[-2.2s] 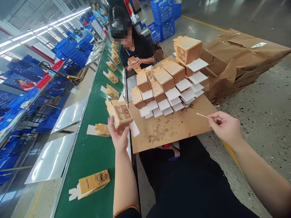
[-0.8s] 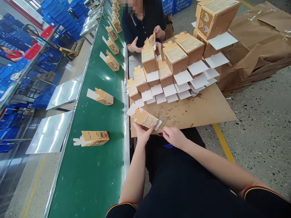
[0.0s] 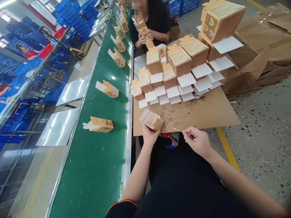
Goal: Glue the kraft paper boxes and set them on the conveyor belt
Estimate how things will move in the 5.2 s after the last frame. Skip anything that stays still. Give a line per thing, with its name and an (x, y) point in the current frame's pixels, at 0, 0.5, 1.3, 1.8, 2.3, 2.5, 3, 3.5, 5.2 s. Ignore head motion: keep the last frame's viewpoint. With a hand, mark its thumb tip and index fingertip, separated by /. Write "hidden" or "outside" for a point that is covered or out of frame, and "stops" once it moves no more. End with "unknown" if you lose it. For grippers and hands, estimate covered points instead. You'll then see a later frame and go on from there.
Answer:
glue swab: (178, 130) (181, 127) (213, 125) (204, 121) (200, 95) (198, 95) (165, 123) (172, 124) hidden
kraft paper box: (152, 120) (99, 141) (105, 110) stops
kraft paper box: (137, 90) (137, 90) (137, 90) (137, 90) (144, 120) (145, 118) (150, 113) (155, 115) (103, 118)
left hand: (160, 127)/(147, 121) (119, 135)/(104, 140) (118, 129)/(108, 130) (137, 92)/(136, 93) (149, 126)/(144, 117) (153, 125)/(146, 118) (155, 120)/(145, 114) (161, 123)/(148, 115) (120, 127)/(114, 127)
right hand: (182, 132)/(185, 137) (183, 128)/(186, 131) (215, 126)/(217, 130) (209, 123)/(209, 128) (202, 96)/(205, 98) (199, 93)/(205, 98) (170, 125)/(169, 129) (175, 126)/(176, 130) unknown

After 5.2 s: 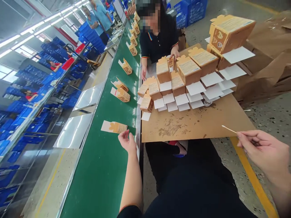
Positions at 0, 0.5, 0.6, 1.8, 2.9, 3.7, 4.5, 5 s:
glue swab: hidden (226, 130) (237, 127) (171, 134) (181, 144) (194, 136) (210, 135) (208, 133)
kraft paper box: (147, 103) (145, 107) (142, 115) (155, 123) (162, 129) (109, 127) stops
kraft paper box: (143, 89) (143, 89) (143, 89) (143, 89) (143, 89) (143, 89) (143, 89) (142, 106)
left hand: (129, 132)/(123, 132) (146, 110)/(142, 111) (143, 120)/(138, 120) (162, 129)/(151, 122) (168, 132)/(153, 128) (132, 127)/(120, 126) (152, 116)/(152, 111) unknown

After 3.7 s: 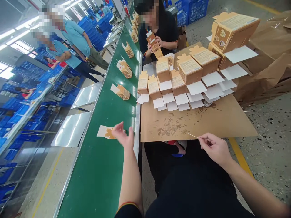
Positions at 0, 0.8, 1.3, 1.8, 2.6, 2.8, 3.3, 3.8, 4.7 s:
glue swab: (194, 136) (210, 136) (208, 134) (191, 134) (169, 133) (180, 136) (186, 141) (193, 136) (218, 131)
kraft paper box: (143, 84) (143, 84) (140, 103) (137, 126) (158, 124) (161, 124) (162, 125) (111, 137) (118, 117)
left hand: (131, 127)/(119, 125) (152, 115)/(151, 111) unknown
right hand: (197, 138)/(200, 143) (216, 139)/(217, 144) (212, 137)/(214, 140) unknown

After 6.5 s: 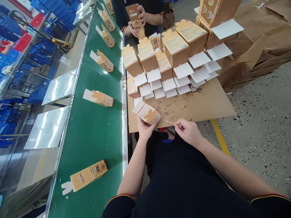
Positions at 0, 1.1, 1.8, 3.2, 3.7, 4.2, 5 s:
glue swab: (170, 123) (184, 117) hidden (196, 89) (164, 119) (174, 123) (181, 124)
kraft paper box: (148, 113) (76, 132) (95, 90) stops
kraft paper box: hidden (128, 75) (128, 75) (142, 111) (146, 110) (151, 113) (96, 130)
left hand: (157, 120)/(144, 112) (113, 119)/(101, 123) (116, 115)/(99, 118) (150, 116)/(142, 110) (155, 117)/(143, 111) (160, 120)/(145, 114) (119, 125)/(103, 131)
right hand: (175, 125)/(176, 129) (186, 118)/(189, 121) unknown

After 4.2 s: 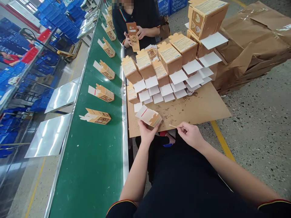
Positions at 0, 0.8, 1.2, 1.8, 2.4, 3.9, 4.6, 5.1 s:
glue swab: (174, 127) (180, 127) (185, 121) (190, 122) (163, 123) (181, 124) (175, 128) (186, 127)
kraft paper box: (151, 117) (101, 134) (105, 72) stops
kraft paper box: hidden hidden (127, 85) (126, 85) (140, 116) (141, 119) (98, 134) (101, 93)
left hand: (160, 124)/(145, 119) (120, 130)/(104, 137) (106, 140)/(91, 150) (126, 86)/(127, 88) (147, 120)/(140, 116) (151, 124)/(135, 121) (115, 134)/(98, 139) (115, 89)/(116, 93)
right hand: (176, 128)/(179, 132) (182, 128)/(185, 132) (186, 122)/(190, 126) (193, 123)/(195, 128) (166, 125)/(168, 129) (183, 125)/(187, 129) (180, 127)/(182, 130) (190, 125)/(191, 130)

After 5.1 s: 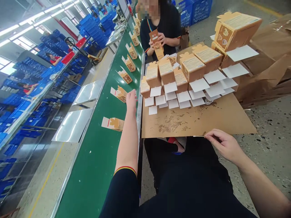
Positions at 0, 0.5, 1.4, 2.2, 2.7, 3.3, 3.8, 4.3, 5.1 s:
glue swab: (200, 136) (203, 133) (176, 136) (194, 135) (197, 133) (193, 129) (226, 126) (221, 125) (208, 102)
kraft paper box: (145, 87) (132, 99) (162, 118) (167, 127) (120, 130) (116, 128) (120, 119) stops
kraft paper box: hidden hidden hidden (144, 89) (144, 89) (144, 89) (144, 89) (143, 88) (158, 122)
left hand: (133, 91)/(133, 94) (132, 102)/(132, 101) (167, 126)/(158, 121) (173, 134)/(160, 126) (131, 130)/(113, 130) (127, 129)/(113, 131) (106, 129)/(98, 130) (143, 86)/(141, 88) (161, 127)/(156, 121)
right hand: (205, 135)/(205, 141) (209, 133)/(209, 141) (178, 136)/(178, 142) (199, 136)/(199, 143) (202, 134)/(203, 140) (198, 130)/(201, 136) (230, 128)/(231, 132) (227, 127)/(225, 132) (213, 102)/(212, 106)

